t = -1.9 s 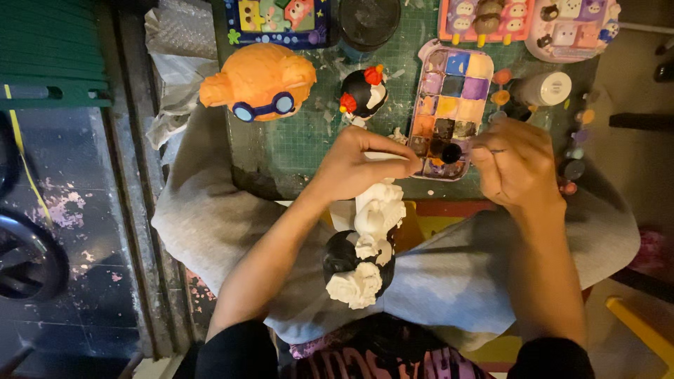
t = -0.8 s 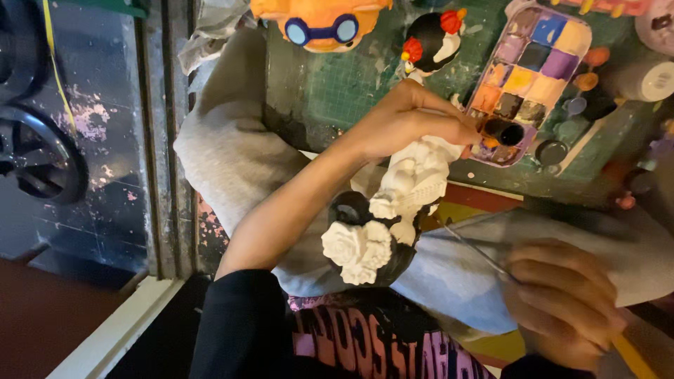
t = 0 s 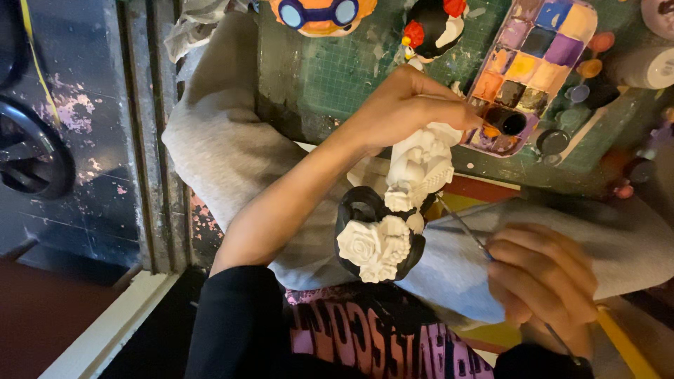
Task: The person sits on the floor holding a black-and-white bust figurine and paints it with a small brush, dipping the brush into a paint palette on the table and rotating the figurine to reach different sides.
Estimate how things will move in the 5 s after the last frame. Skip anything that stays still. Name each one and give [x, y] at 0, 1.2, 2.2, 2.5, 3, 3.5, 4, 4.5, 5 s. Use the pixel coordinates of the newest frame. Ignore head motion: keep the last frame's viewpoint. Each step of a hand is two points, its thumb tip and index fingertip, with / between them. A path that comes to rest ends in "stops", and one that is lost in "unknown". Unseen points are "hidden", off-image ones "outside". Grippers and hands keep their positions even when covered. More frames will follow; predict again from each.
black-and-white girl figurine: [400, 200] [409, 201] [412, 194] [412, 194] [412, 194] [412, 196] stops
thin blue paintbrush: [497, 263] [518, 268] [505, 269] [507, 270] [517, 273] [519, 272] [516, 274] [509, 279] [515, 279]
left hand: [466, 119]/[460, 133] [479, 114]/[475, 127] [481, 103]/[483, 114] [484, 104]/[477, 119] [484, 104]/[478, 116] [480, 106]/[483, 110] [481, 112]/[483, 110] stops
right hand: [489, 288]/[502, 265] [524, 296]/[527, 261] [478, 297]/[506, 253] [483, 285]/[505, 252] [511, 270]/[511, 257] [489, 291]/[505, 247] [484, 294]/[502, 248] [463, 294]/[490, 253] [476, 302]/[499, 260]

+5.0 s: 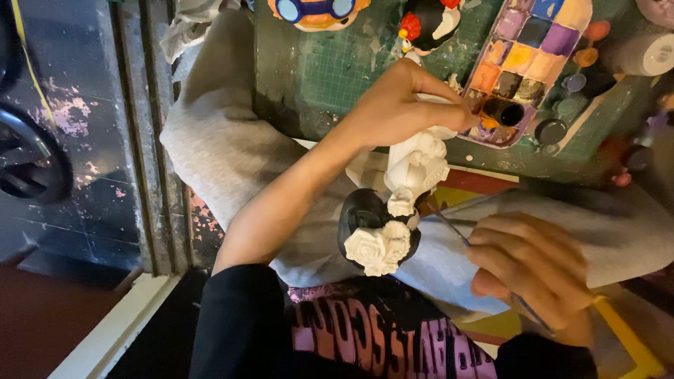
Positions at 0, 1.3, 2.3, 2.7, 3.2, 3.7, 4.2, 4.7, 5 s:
thin blue paintbrush: [488, 266] [459, 272] [465, 276] [472, 270] [468, 274] [476, 279] [468, 286] [500, 300] [493, 305]
left hand: [462, 119]/[464, 116] [452, 120]/[459, 117] [454, 133]/[466, 121] [458, 133]/[466, 122] [463, 135]/[470, 123] [467, 143]/[476, 126] [469, 145]/[473, 131] [457, 152]/[472, 136] [437, 152]/[457, 145]
right hand: [454, 288]/[475, 250] [431, 287]/[454, 254] [446, 296]/[461, 255] [433, 281]/[451, 242] [442, 287]/[462, 252] [451, 296]/[471, 260] [443, 304]/[467, 265] [521, 319]/[515, 313] [520, 327]/[524, 321]

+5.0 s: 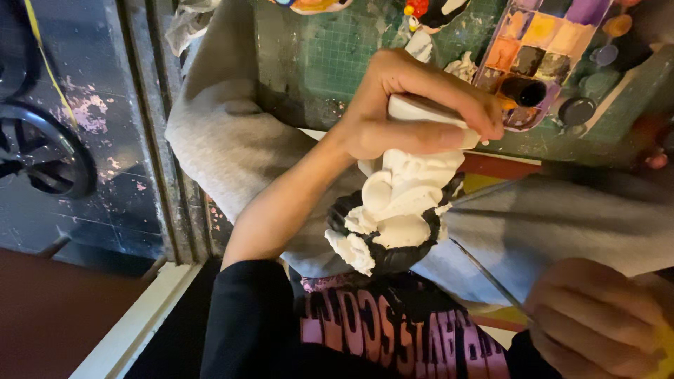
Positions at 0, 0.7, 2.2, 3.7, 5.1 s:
black-and-white girl figurine: [405, 194] [406, 198] [398, 200] [400, 199] [479, 201]
thin blue paintbrush: [516, 302] [529, 292] [539, 261] [553, 242] [582, 220]
left hand: [450, 139]/[473, 131] [441, 121]/[474, 125] [436, 139]/[468, 142] [451, 140]/[474, 145] [484, 148]/[488, 111]
right hand: [546, 326]/[550, 320] [535, 316]/[554, 319] [606, 315]/[579, 272] [640, 306]/[577, 246] [588, 259]/[593, 213]

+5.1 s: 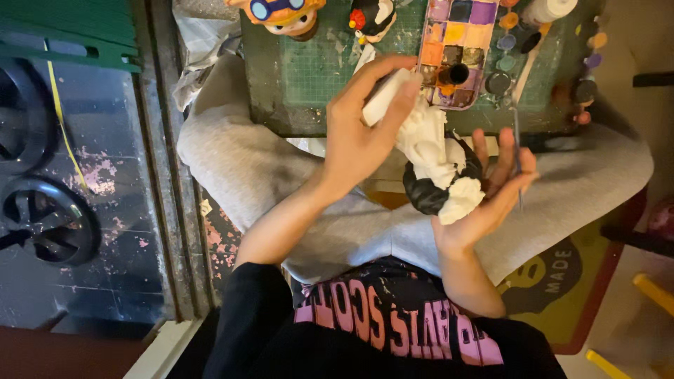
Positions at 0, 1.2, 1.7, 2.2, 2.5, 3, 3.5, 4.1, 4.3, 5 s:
black-and-white girl figurine: [429, 147] [441, 194] [437, 198] [432, 205] [438, 217] [455, 243] [449, 225] [466, 218] [473, 216] [464, 204]
thin blue paintbrush: [517, 156] [501, 125] [527, 116] [539, 107] [547, 107] [551, 109] [529, 102] [610, 137] [619, 122] [595, 119]
left hand: [410, 89]/[407, 64] [436, 234]/[406, 149] [417, 211]/[385, 146] [382, 225]/[364, 179] [365, 299]/[369, 218] [378, 339]/[387, 293] [374, 334]/[405, 272] [362, 279]/[380, 197] [369, 274]/[383, 185] [383, 212]/[388, 133]
right hand: [530, 184]/[525, 150] [525, 151]/[508, 125] [559, 165]/[541, 136] [568, 154]/[547, 128] [576, 158]/[557, 132] [580, 149]/[565, 131] [557, 133]/[538, 122] [637, 182]/[602, 153] [642, 182]/[609, 156] [631, 174]/[595, 149]

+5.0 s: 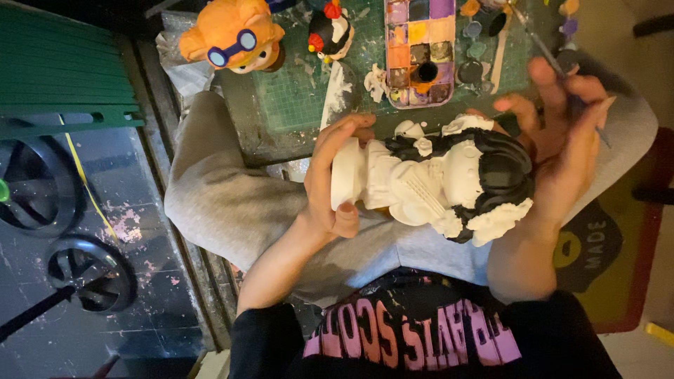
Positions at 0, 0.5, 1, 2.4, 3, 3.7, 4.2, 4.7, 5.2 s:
black-and-white girl figurine: [437, 180] [426, 158] [429, 169] [424, 186] [426, 207] [428, 225] [435, 229] [421, 193] [426, 179]
thin blue paintbrush: [558, 69] [542, 82] [626, 130] [550, 70] [545, 64] [575, 96] [599, 122] [545, 91] [537, 83]
left hand: [352, 200]/[346, 126] [347, 126]/[355, 93] [335, 114]/[383, 105] [373, 227]/[363, 172] [365, 249]/[385, 271] [368, 286]/[392, 308] [375, 298]/[359, 278] [375, 263]/[354, 208] [373, 225]/[360, 166]
right hand: [607, 118]/[566, 100] [574, 129]/[546, 104] [617, 209]/[608, 167] [580, 125]/[568, 94] [572, 126]/[572, 80] [587, 149]/[581, 123] [636, 193]/[618, 154] [578, 125]/[550, 92] [573, 111]/[545, 78]

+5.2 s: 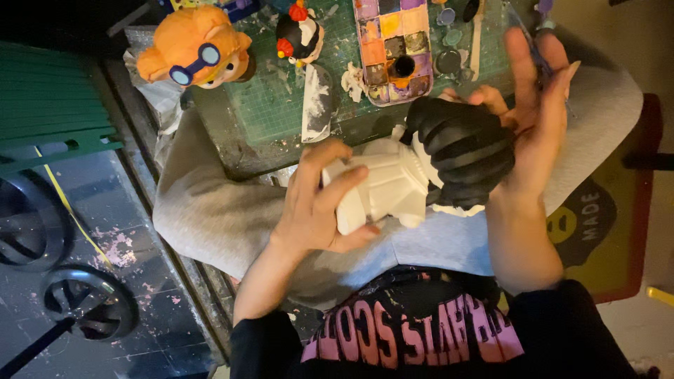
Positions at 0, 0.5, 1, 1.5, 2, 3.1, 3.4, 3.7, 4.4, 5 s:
black-and-white girl figurine: [430, 171] [392, 152] [372, 145] [347, 155] [354, 143] [336, 133] [339, 130] [338, 129] [326, 129] [314, 148]
thin blue paintbrush: [536, 57] [491, 72] [515, 93] [450, 65] [444, 69] [492, 67] [454, 65] [459, 59] [541, 93] [516, 177]
left hand: [380, 226]/[360, 166] [342, 173]/[329, 150] [331, 156]/[321, 135] [339, 170]/[333, 149] [330, 159]/[321, 138] [292, 154]/[275, 138] [296, 152]/[278, 137] [296, 150]/[278, 136] [288, 142]/[270, 126] [275, 146]/[256, 135]
right hand: [577, 83]/[544, 51] [521, 89]/[491, 72] [562, 116]/[526, 90] [439, 53]/[438, 62] [433, 59]/[426, 60] [473, 51]/[463, 69] [441, 53]/[437, 58] [449, 47]/[444, 58] [595, 74]/[560, 94] [605, 192]/[559, 178]

